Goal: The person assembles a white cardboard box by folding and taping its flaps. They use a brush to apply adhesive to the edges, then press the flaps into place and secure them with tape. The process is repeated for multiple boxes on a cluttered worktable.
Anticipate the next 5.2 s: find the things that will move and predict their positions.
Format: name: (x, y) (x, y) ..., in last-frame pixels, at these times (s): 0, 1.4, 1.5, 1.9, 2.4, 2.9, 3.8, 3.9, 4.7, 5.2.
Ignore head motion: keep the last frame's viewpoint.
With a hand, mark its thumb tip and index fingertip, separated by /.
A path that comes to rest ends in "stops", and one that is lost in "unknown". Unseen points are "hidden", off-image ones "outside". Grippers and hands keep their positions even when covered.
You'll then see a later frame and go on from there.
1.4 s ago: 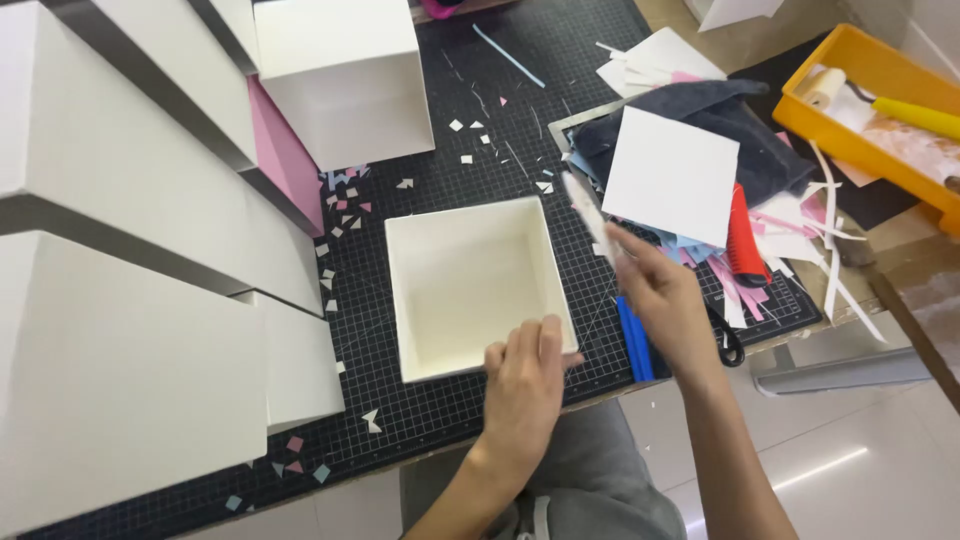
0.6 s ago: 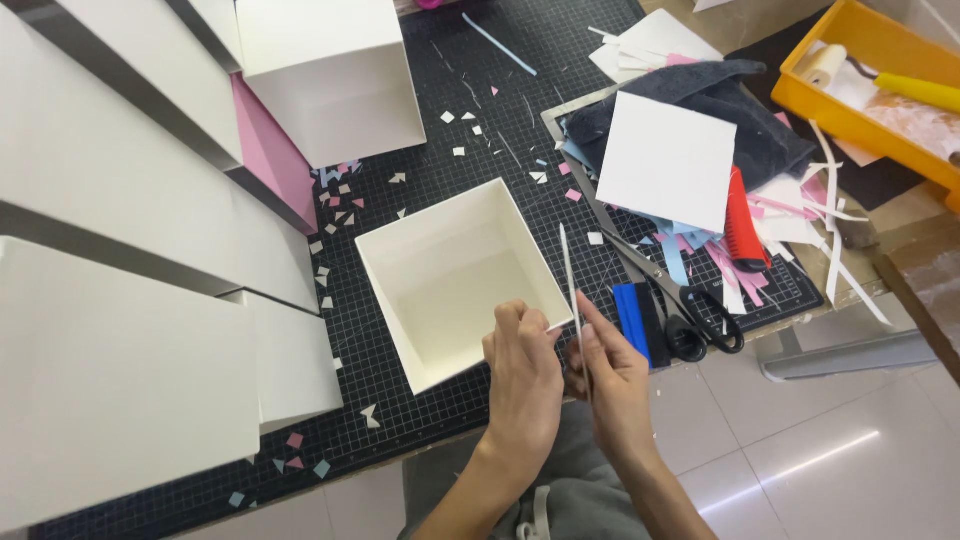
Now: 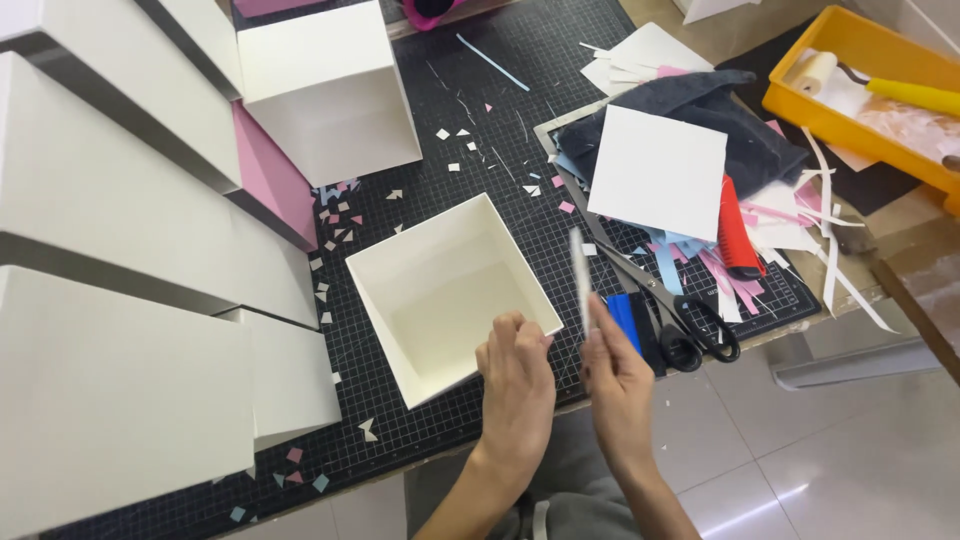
white cardboard box: (453, 297) (446, 229) (444, 229) (440, 227) (435, 230) (438, 228) (438, 222) (436, 225) (447, 216) (455, 213)
white bone folder: (583, 293) (531, 352) (561, 284) (526, 334) (548, 310) (582, 302) (574, 297) (560, 306) (487, 353) (532, 357)
left hand: (532, 345)/(543, 341) (513, 248)/(481, 154) (514, 247)/(479, 153) (505, 247)/(474, 150) (499, 254)/(470, 158) (506, 257)/(473, 158) (510, 259)/(470, 154) (508, 259)/(469, 156) (508, 244)/(478, 138) (501, 256)/(473, 138)
right hand: (591, 337)/(593, 298) (522, 359)/(490, 331) (565, 299)/(546, 270) (527, 344)/(499, 308) (541, 318)/(515, 285) (547, 284)/(537, 260) (543, 277)/(530, 260) (535, 265)/(527, 248) (502, 373)/(480, 345) (531, 369)/(494, 337)

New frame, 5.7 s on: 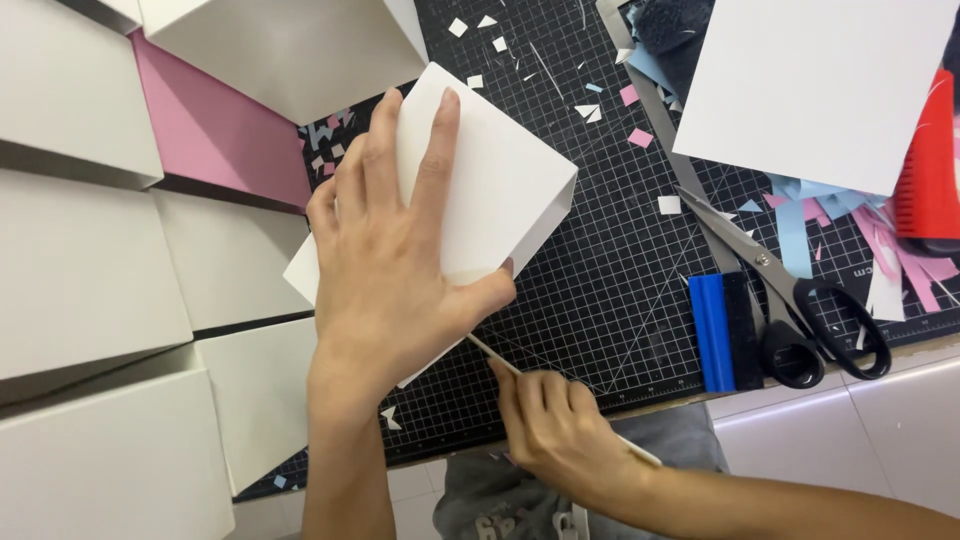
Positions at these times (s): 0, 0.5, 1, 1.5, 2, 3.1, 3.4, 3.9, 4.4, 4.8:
white cardboard box: (435, 222) (414, 232) (399, 226) (389, 219) (392, 225) (373, 247) (233, 172) (247, 117) (303, 63) (281, 42)
white bone folder: (547, 393) (600, 270) (599, 272) (599, 274) (598, 277) (571, 335) (716, 231) (694, 272) stops
left hand: (505, 276)/(448, 100) (505, 279)/(445, 105) (506, 274)/(442, 96) (509, 274)/(434, 93) (507, 273)/(440, 97) (492, 290)/(404, 105) (344, 258)/(140, 166) (266, 211)/(183, 206) (277, 158)/(248, 152) (312, 171)/(252, 154)
right hand: (511, 380)/(507, 360) (623, 299)/(593, 232) (570, 368)/(525, 294) (560, 390)/(497, 322) (626, 312)/(593, 235) (598, 331)/(579, 295) (714, 260)/(724, 202) outside outside outside

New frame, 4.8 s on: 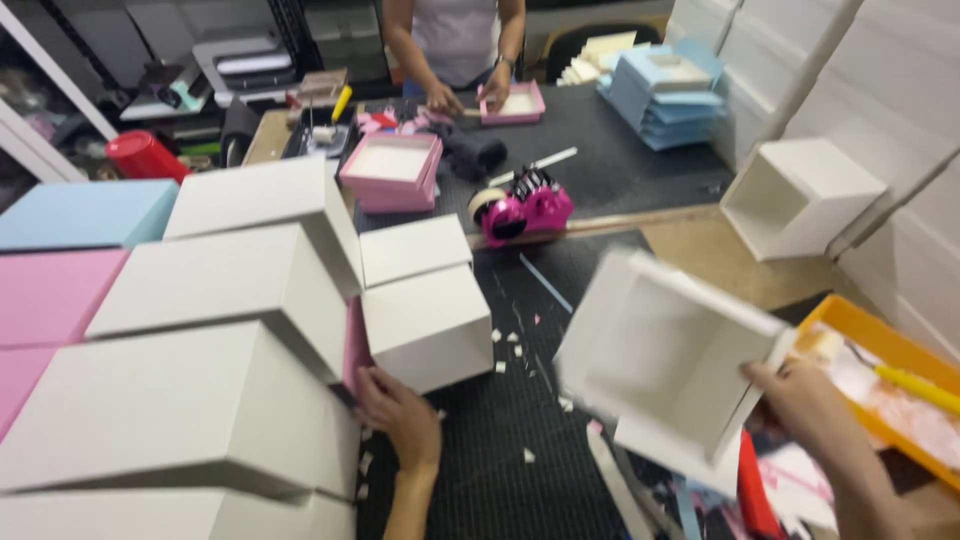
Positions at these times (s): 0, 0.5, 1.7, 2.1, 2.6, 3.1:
white cardboard box with paper flaps: (675, 363) (528, 539) (519, 525) (526, 522) (507, 527) (512, 527)
black-handled scissors: (660, 510) (660, 510) (660, 510) (660, 510) (660, 510) (695, 539)
left hand: (397, 391)/(372, 373) (465, 499)/(467, 449) (478, 498)/(519, 445) (505, 488)/(529, 431) (528, 500)/(531, 436) (449, 443)/(457, 423)
right hand: (750, 372)/(748, 401) (557, 483)/(578, 432) outside outside outside outside

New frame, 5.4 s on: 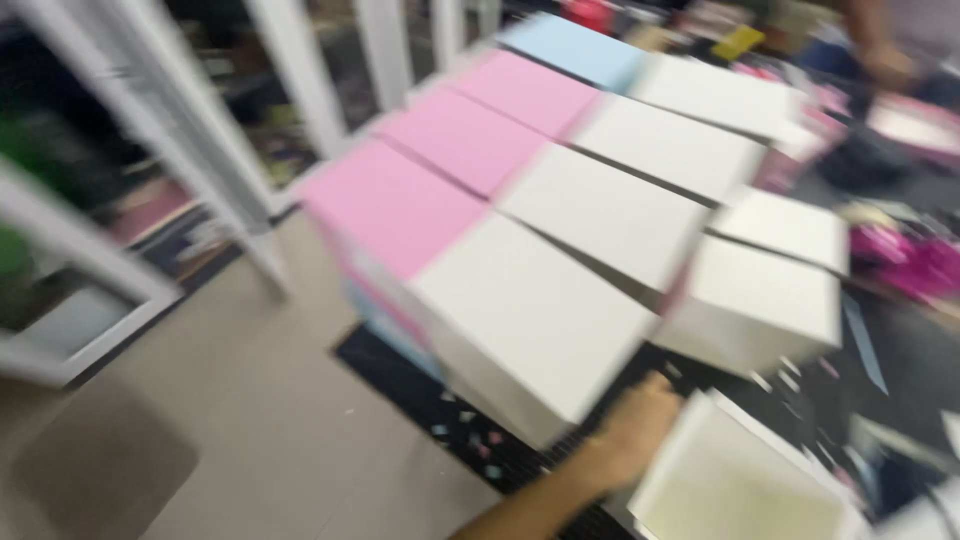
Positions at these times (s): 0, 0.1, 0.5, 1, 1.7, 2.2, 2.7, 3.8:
white cardboard box with paper flaps: (742, 480) (742, 480) (742, 480) outside (783, 523) (779, 523) (765, 502) (739, 491)
left hand: (676, 408)/(677, 402) (663, 411)/(674, 399) (662, 416)/(674, 394) (645, 386)/(669, 396) (762, 495)/(778, 452) (728, 472)/(757, 416) (748, 427)/(719, 426) (617, 506)/(605, 508)

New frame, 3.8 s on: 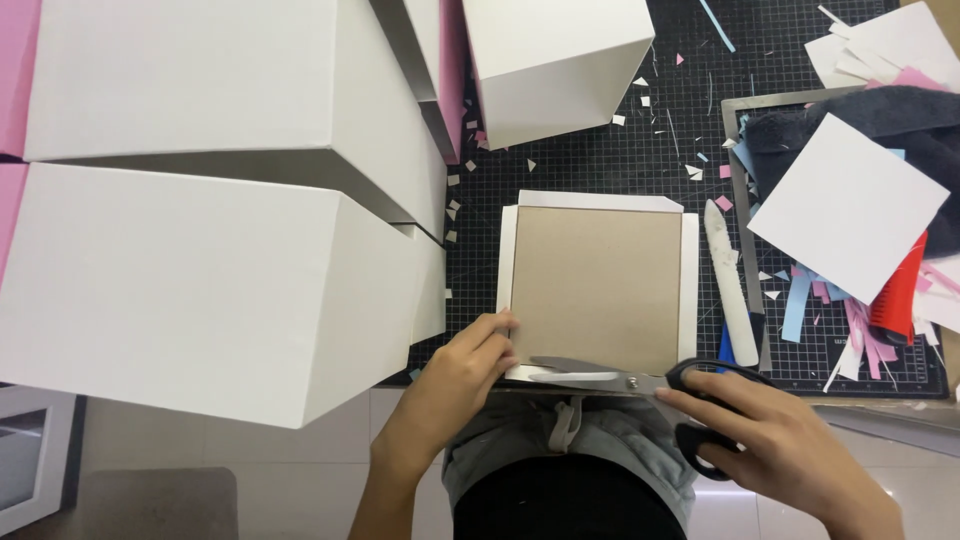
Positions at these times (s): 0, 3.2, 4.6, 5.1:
white cardboard box with paper flaps: (597, 291) (611, 266) (592, 259) (602, 259)
black-handled scissors: (653, 386) (775, 318) stops
wooden-handled glue brush: hidden outside (772, 364) (850, 322)
left hand: (513, 357)/(505, 366) (567, 369)/(567, 313) (594, 384)/(580, 314) (599, 382)/(582, 314)
right hand: (702, 444)/(666, 389) outside (714, 326)/(701, 331) (773, 288)/(758, 293)

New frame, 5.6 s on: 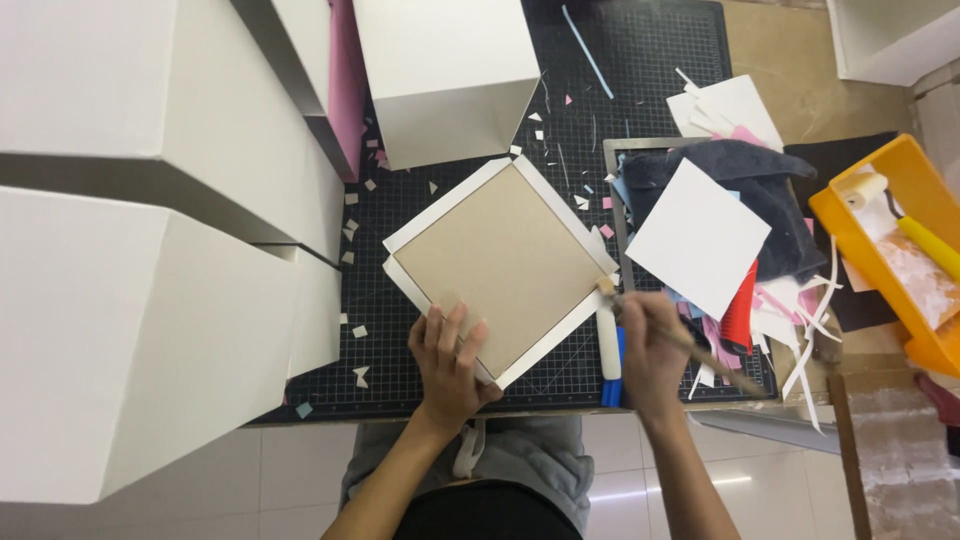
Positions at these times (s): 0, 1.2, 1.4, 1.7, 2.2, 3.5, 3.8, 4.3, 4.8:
wooden-handled glue brush: (682, 341) (592, 424) (591, 391) (729, 315) (704, 320) (563, 474) (629, 403) (719, 320) (692, 308)
left hand: (501, 392)/(485, 325) (499, 388)/(476, 327) (498, 390)/(477, 327) (501, 389)/(479, 326) (504, 387)/(478, 329) (499, 385)/(478, 331) (502, 386)/(477, 330) (501, 382)/(480, 334) (495, 306)/(479, 290)
right hand: (627, 305)/(619, 306) (540, 392)/(534, 388) (549, 382)/(541, 385) (675, 283)/(657, 292) (654, 298)/(646, 298) (514, 411)/(514, 411) (588, 349)/(582, 364) (674, 290)/(660, 298) (638, 290)/(627, 297)

